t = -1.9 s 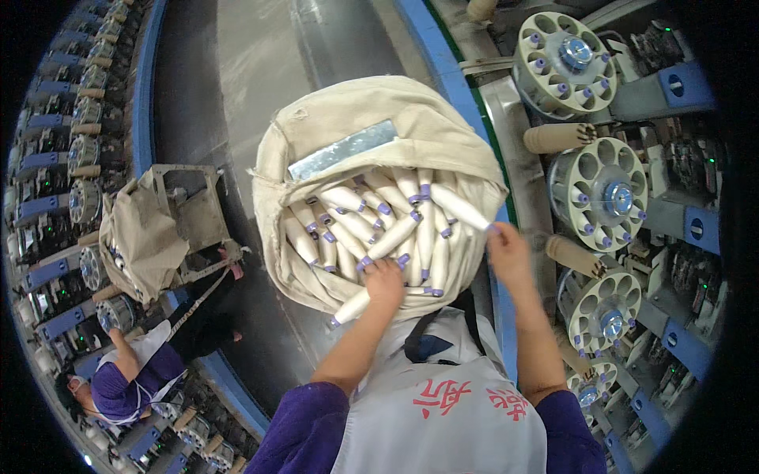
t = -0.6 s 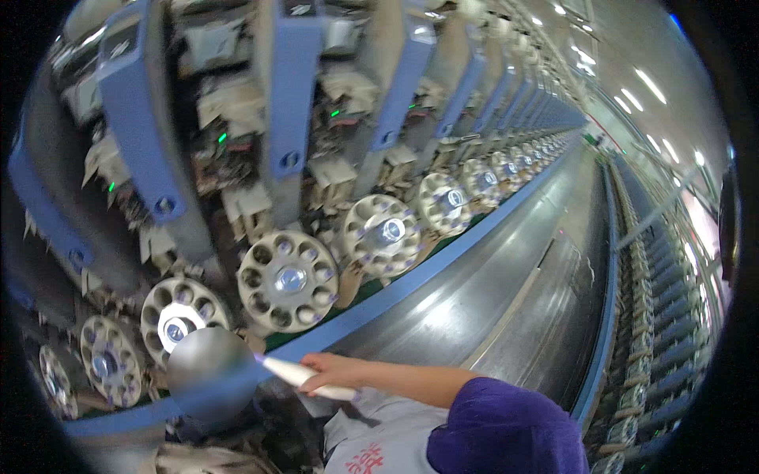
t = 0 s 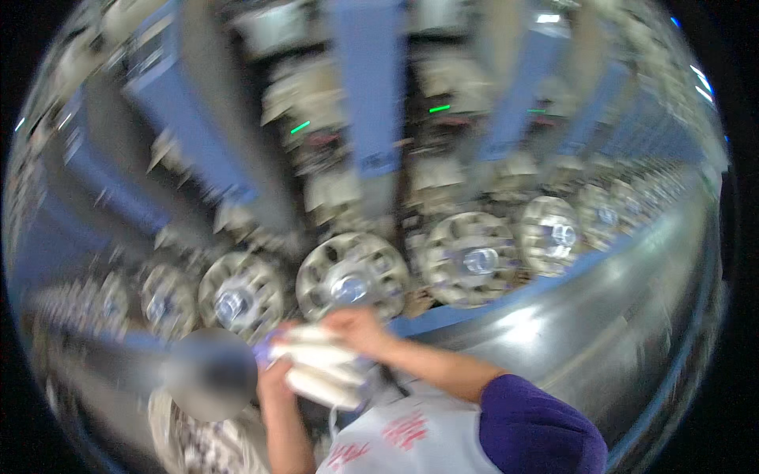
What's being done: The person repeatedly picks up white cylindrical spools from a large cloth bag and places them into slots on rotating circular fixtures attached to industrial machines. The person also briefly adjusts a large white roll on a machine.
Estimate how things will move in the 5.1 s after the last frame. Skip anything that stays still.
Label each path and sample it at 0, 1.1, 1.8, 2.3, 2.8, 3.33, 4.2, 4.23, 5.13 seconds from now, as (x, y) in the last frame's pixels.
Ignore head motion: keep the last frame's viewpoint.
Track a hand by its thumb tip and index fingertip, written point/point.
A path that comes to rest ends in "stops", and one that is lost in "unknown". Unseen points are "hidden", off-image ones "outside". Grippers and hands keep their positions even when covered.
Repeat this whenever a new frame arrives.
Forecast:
large cloth bag of spools: (208, 438) (208, 438) (208, 438) (208, 438) (187, 444) (176, 426) stops
bunch of white yarn spools: (318, 373) (283, 323) (300, 346) (310, 331) hidden hidden hidden hidden hidden
bunch of white yarn spools: hidden hidden hidden hidden hidden (219, 460) (187, 420) (182, 416) (196, 296)
white yarn spool with purple tip: hidden hidden hidden hidden hidden (237, 418) (209, 377) (208, 375) (197, 277)
left hand: (291, 361)/(283, 336) (261, 295)/(260, 288) (270, 315)/(263, 311) (313, 326)/(298, 318) (248, 451)/(253, 457) (236, 454)/(235, 450) (182, 415)/(187, 413) (177, 412)/(182, 409) (190, 292)/(189, 285)
right hand: (322, 325)/(318, 325) (266, 281)/(268, 284) (317, 338)/(320, 317) (341, 316)/(343, 317) (363, 283)/(371, 273) (242, 426)/(236, 413) (212, 396)/(218, 377) (211, 393)/(217, 374) (196, 262)/(197, 266)

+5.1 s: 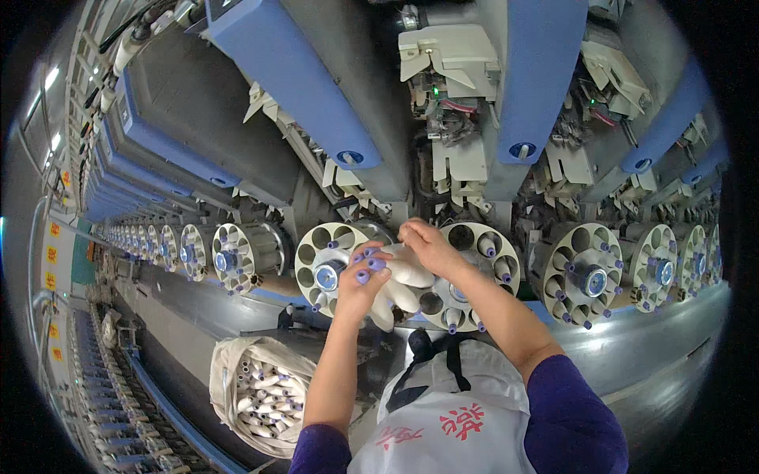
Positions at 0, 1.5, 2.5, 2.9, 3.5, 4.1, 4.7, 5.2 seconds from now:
bunch of white yarn spools: (394, 282) (385, 321) (354, 402) (297, 434) (281, 450) hidden hidden hidden
bunch of white yarn spools: hidden hidden hidden hidden hidden (271, 380) (232, 361) (279, 300)
white yarn spool with purple tip: hidden hidden hidden hidden (267, 372) (263, 360) (262, 336) (277, 272)
left hand: (388, 277)/(388, 266) (359, 291)/(352, 261) (331, 371)/(343, 372) (280, 415)/(283, 421) (283, 419)/(277, 413) (261, 362)/(264, 362) (216, 355)/(225, 346) (259, 285)/(263, 271)
right hand: (401, 232)/(397, 235) (386, 303)/(387, 293) (486, 275)/(486, 269) (338, 368)/(335, 361) (272, 374)/(278, 381) (268, 380)/(273, 366) (280, 351)/(279, 332) (277, 263)/(281, 262)

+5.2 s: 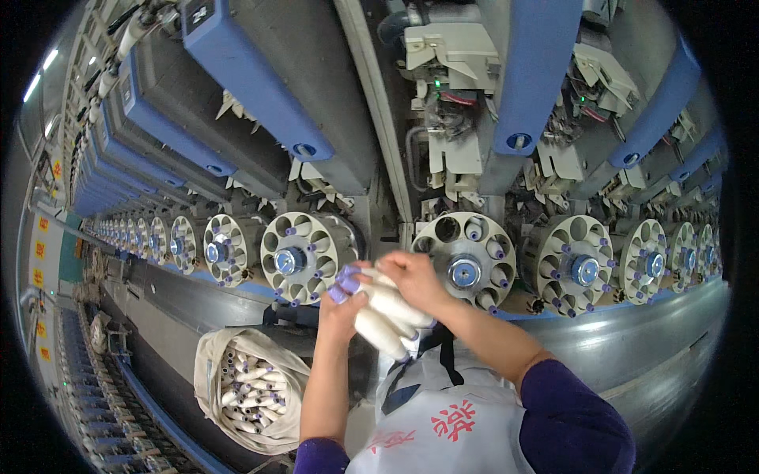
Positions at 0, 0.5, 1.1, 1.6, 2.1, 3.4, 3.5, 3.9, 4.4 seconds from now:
bunch of white yarn spools: (385, 314) (387, 284) (392, 295) (362, 290) (516, 281) (329, 349) (311, 361) (261, 368) (260, 258)
left hand: (368, 296)/(368, 277) (359, 254)/(369, 244) (385, 269)/(381, 254) (334, 250)/(341, 235) (508, 231)/(511, 227) (332, 346)/(335, 325) (318, 363)/(317, 344) (264, 378)/(270, 357) (269, 261)/(254, 252)
right hand: (381, 267)/(382, 265) (406, 244)/(403, 250) (393, 257)/(396, 259) (463, 283)/(467, 270) (519, 246)/(515, 244) (321, 277)/(325, 287) (314, 246)/(319, 262) (296, 282)/(306, 287) (210, 252)/(222, 247)

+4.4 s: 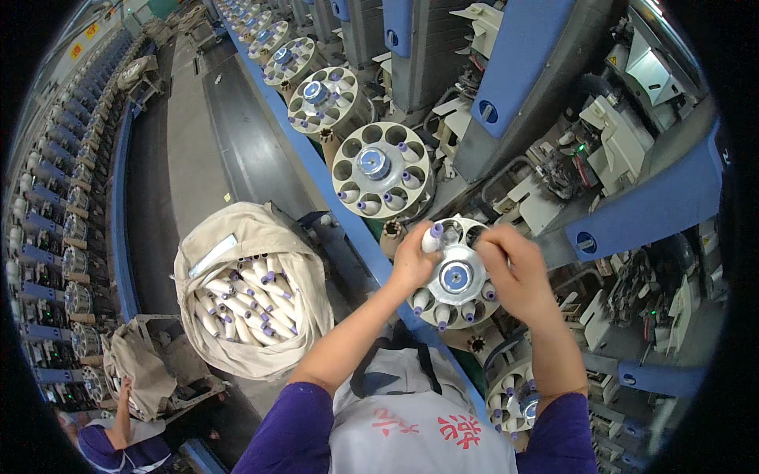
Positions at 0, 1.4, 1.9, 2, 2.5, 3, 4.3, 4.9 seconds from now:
large cloth bag of spools: (253, 290) (240, 283) (218, 262) (206, 252) (190, 236) (217, 225) (190, 159) (190, 159)
bunch of white yarn spools: hidden hidden hidden hidden hidden (208, 254) (187, 184) (257, 184)
white yarn spool with purple tip: hidden hidden hidden hidden hidden (255, 234) (223, 160) (284, 169)
left hand: (438, 253)/(432, 227) (215, 306)/(200, 301) (194, 278)/(196, 278) (191, 275)/(199, 274) (164, 242)/(160, 241) (203, 247)/(195, 250) (176, 167)/(184, 164) (244, 177)/(265, 167)
right hand: (477, 258)/(484, 259) (424, 278)/(426, 247) (253, 183)/(253, 181) (241, 161)/(241, 166) (196, 175)/(200, 167) (267, 248)/(273, 241) (224, 177)/(232, 157) (285, 183)/(300, 176)

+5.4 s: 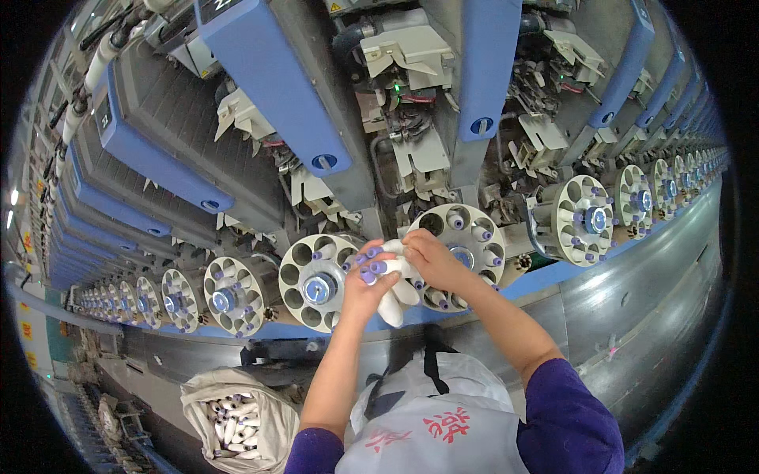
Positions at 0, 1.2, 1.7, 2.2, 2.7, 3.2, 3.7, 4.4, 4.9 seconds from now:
bunch of white yarn spools: (393, 282) (262, 306) (248, 312) (273, 311) (261, 322) (288, 314) hidden hidden hidden
bunch of white yarn spools: hidden hidden hidden hidden hidden hidden hidden (256, 439) (240, 430)
left hand: (395, 279)/(388, 259) (245, 285)/(237, 270) (222, 289)/(230, 277) (243, 293)/(250, 282) (229, 307)/(240, 302) (286, 304)/(284, 295) (267, 340)/(272, 336) (241, 435)/(244, 435) (218, 425)/(222, 424)
right hand: (407, 252)/(409, 252) (269, 250)/(269, 264) (241, 297)/(245, 289) (251, 287)/(256, 294) (268, 325)/(271, 315) (273, 317)/(281, 319) (322, 292)/(321, 290) (241, 392)/(232, 386) (224, 405)/(231, 407)

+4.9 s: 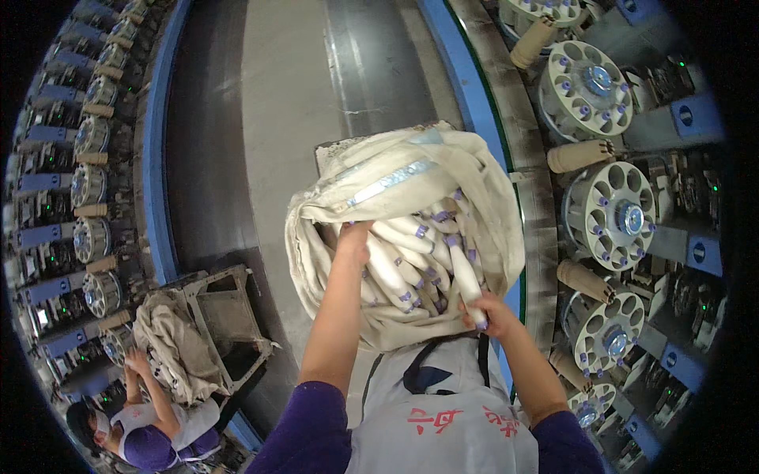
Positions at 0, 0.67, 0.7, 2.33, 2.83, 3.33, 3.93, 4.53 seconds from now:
bunch of white yarn spools: (385, 270) (567, 357) (571, 362) (626, 316) (626, 318) hidden hidden hidden
white yarn spool with purple tip: (466, 281) (577, 340) (582, 343) hidden hidden hidden hidden hidden
left hand: (368, 210)/(365, 205) (579, 332)/(581, 327) (584, 335)/(585, 330) (643, 287)/(637, 285) (628, 326)/(625, 318) (632, 377)/(620, 384) (588, 310)/(584, 301) (438, 308)/(435, 304)
right hand: (469, 298)/(460, 298) (560, 361)/(574, 343) (566, 362)/(576, 346) (630, 329)/(628, 322) (627, 332)/(621, 327) (662, 378)/(662, 374) (610, 355)/(614, 352) (466, 267)/(473, 252)

